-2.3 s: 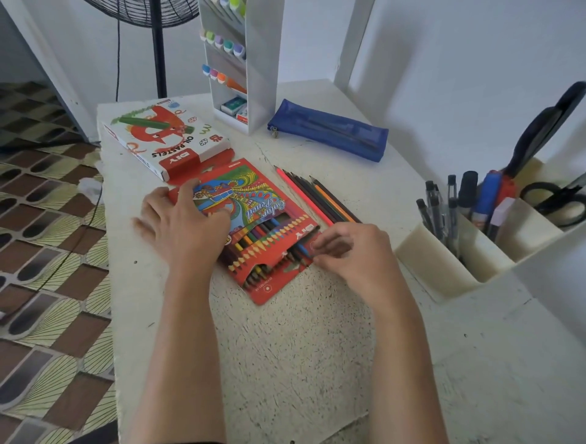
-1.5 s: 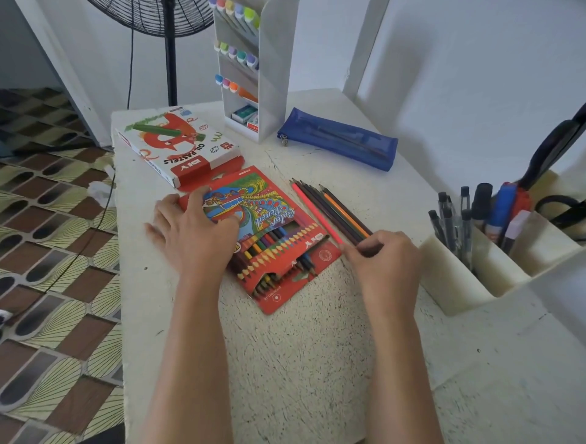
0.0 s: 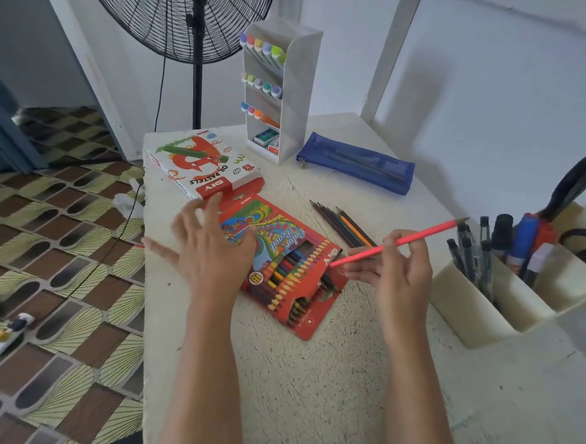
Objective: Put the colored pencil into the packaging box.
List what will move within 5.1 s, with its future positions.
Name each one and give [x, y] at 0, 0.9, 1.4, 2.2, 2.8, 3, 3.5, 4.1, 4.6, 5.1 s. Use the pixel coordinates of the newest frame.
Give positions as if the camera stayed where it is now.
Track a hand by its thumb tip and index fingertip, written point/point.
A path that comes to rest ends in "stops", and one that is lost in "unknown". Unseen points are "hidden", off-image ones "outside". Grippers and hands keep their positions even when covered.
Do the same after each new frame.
red colored pencil box: [277, 258] [255, 276] [261, 272] [276, 272] [277, 270] [279, 269] [286, 265] [291, 274] [287, 273] [280, 269]
red pencil: [398, 242] [350, 255] [306, 263] hidden hidden hidden hidden hidden hidden hidden
reddish brown pencil: [334, 227] [334, 227] [334, 227] [334, 227] [331, 222] [368, 228] [405, 307] [348, 310] [345, 312] hidden
navy blue pencil: hidden hidden hidden hidden hidden hidden [363, 254] [363, 254] [363, 254] [343, 225]
left hand: [248, 224]/[219, 194] [211, 232]/[191, 214] [237, 228]/[201, 208] [229, 239]/[220, 206] [229, 238]/[222, 208] [238, 234]/[230, 208] [253, 232]/[239, 206] [264, 240]/[260, 211] [263, 240]/[265, 214] [250, 237]/[237, 208]
right hand: [386, 236]/[383, 239] [390, 243]/[395, 244] [325, 274]/[322, 261] [357, 254]/[352, 246] [324, 213]/[330, 211] [363, 200]/[370, 178] [456, 302]/[458, 298] [352, 314]/[361, 297] [350, 306]/[351, 296] [343, 230]/[346, 222]

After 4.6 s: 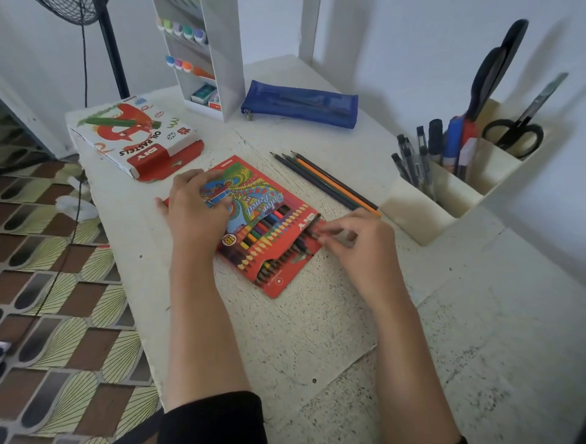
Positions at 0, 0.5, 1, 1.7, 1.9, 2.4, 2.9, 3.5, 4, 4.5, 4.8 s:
navy blue pencil: [320, 186] [298, 165] [300, 157] [359, 205] [347, 210] [308, 226] [299, 227] hidden hidden hidden hidden
dark green pencil: hidden hidden hidden [323, 180] [323, 180] [323, 180] [323, 180] [309, 168] [316, 160] [364, 200] [367, 209]
left hand: [225, 197]/[221, 170] [211, 197]/[190, 170] [211, 195]/[193, 171] [212, 197]/[197, 172] [211, 196]/[198, 173] [214, 196]/[205, 172] [213, 196]/[203, 171] [213, 194]/[202, 170] stops
right hand: [318, 236]/[318, 227] [300, 170]/[301, 162] [304, 165]/[303, 155] [391, 194]/[383, 196] [361, 209]/[362, 207] [308, 236]/[315, 219] [302, 230]/[303, 223] [309, 166]/[311, 158] [312, 157]/[317, 154] [407, 184]/[415, 174] [413, 203]/[418, 192]

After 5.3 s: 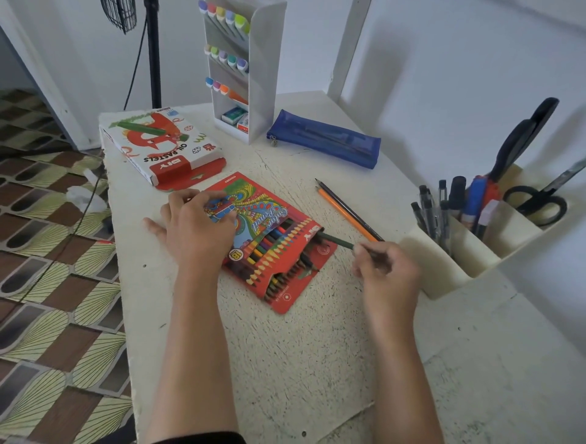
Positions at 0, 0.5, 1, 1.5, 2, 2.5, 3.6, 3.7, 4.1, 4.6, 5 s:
dark green pencil: [341, 242] [322, 259] hidden hidden hidden hidden hidden hidden hidden hidden hidden
orange pencil: [351, 220] [351, 220] [351, 220] [348, 227] [347, 222] [386, 217] [364, 242] [360, 239] [328, 234] [329, 245] hidden
dark brown pencil: [352, 212] [352, 212] [352, 212] [352, 212] [352, 212] [352, 212] [352, 212] [352, 212] [352, 212] [352, 212] [360, 221]
right hand: [357, 246]/[357, 243] [321, 268]/[329, 257] [336, 241]/[346, 234] [369, 249]/[375, 236] [364, 253]/[364, 247] [346, 239]/[358, 222] [370, 238]/[395, 237] [373, 239]/[393, 236] [360, 249]/[351, 233] [335, 243]/[337, 238] [371, 247]/[377, 237]

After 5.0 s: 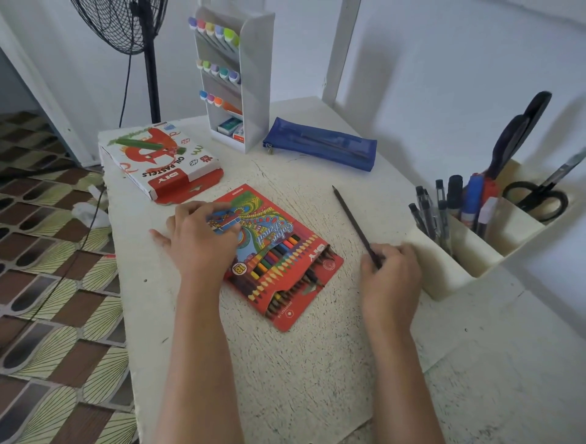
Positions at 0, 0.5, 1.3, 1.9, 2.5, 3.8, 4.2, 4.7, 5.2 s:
red colored pencil box: [268, 254] [269, 254] [269, 254] [268, 248] [265, 247] [226, 222] [224, 222] [206, 234] [212, 151]
dark brown pencil: [356, 226] [335, 233] [387, 225] [381, 248] [369, 250] [296, 230] hidden hidden hidden
left hand: [233, 222]/[224, 203] [233, 222]/[224, 203] [235, 222]/[224, 203] [231, 222]/[217, 205] [229, 223]/[219, 207] [233, 230]/[249, 217] [273, 236]/[285, 187] [282, 228]/[269, 217] [268, 177]/[276, 164]
right hand: [371, 250]/[377, 240] [361, 251]/[367, 240] [361, 236]/[356, 237] [383, 241]/[378, 240] [401, 254]/[391, 246] [330, 255]/[338, 242] [321, 340]/[315, 309] [300, 287]/[349, 289] [315, 229]/[337, 218]

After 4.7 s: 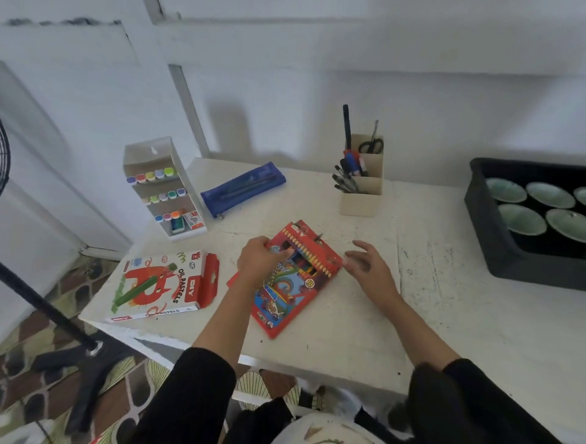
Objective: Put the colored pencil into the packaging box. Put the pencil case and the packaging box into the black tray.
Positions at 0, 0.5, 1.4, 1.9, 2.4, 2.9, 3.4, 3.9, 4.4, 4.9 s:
red colored pencil box: [286, 278] [297, 232] [290, 278] [285, 278] [278, 267] stops
left hand: [294, 248]/[278, 250] [282, 228]/[278, 219] [273, 259]/[265, 255] [295, 256]/[290, 241] [555, 310]/[579, 315] outside outside outside outside outside
right hand: [339, 260]/[349, 243] [329, 230]/[328, 218] [318, 251]/[322, 241] [379, 269]/[371, 260] outside outside outside outside outside outside

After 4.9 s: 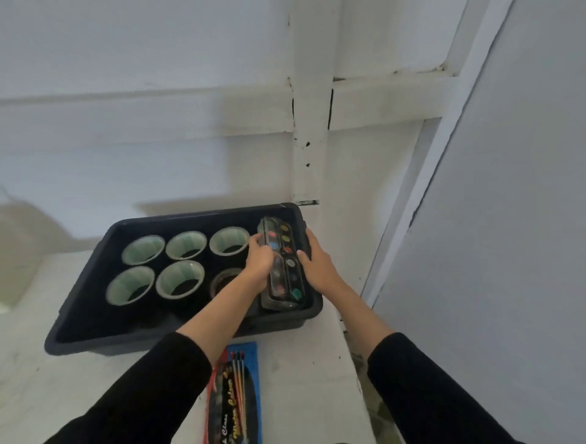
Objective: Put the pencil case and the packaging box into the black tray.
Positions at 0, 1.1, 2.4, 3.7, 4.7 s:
clear case of paint pots: [281, 262] [287, 289] [287, 289] [287, 289] hidden
red and blue watercolor package: [233, 398] [233, 398] outside [283, 257] [247, 289]
left hand: [273, 253]/[265, 235] [167, 381]/[189, 356] outside [278, 266]/[271, 261] outside
right hand: [296, 250]/[304, 227] [298, 247]/[305, 227] outside/[184, 395] [296, 258]/[292, 235] [74, 441]/outside

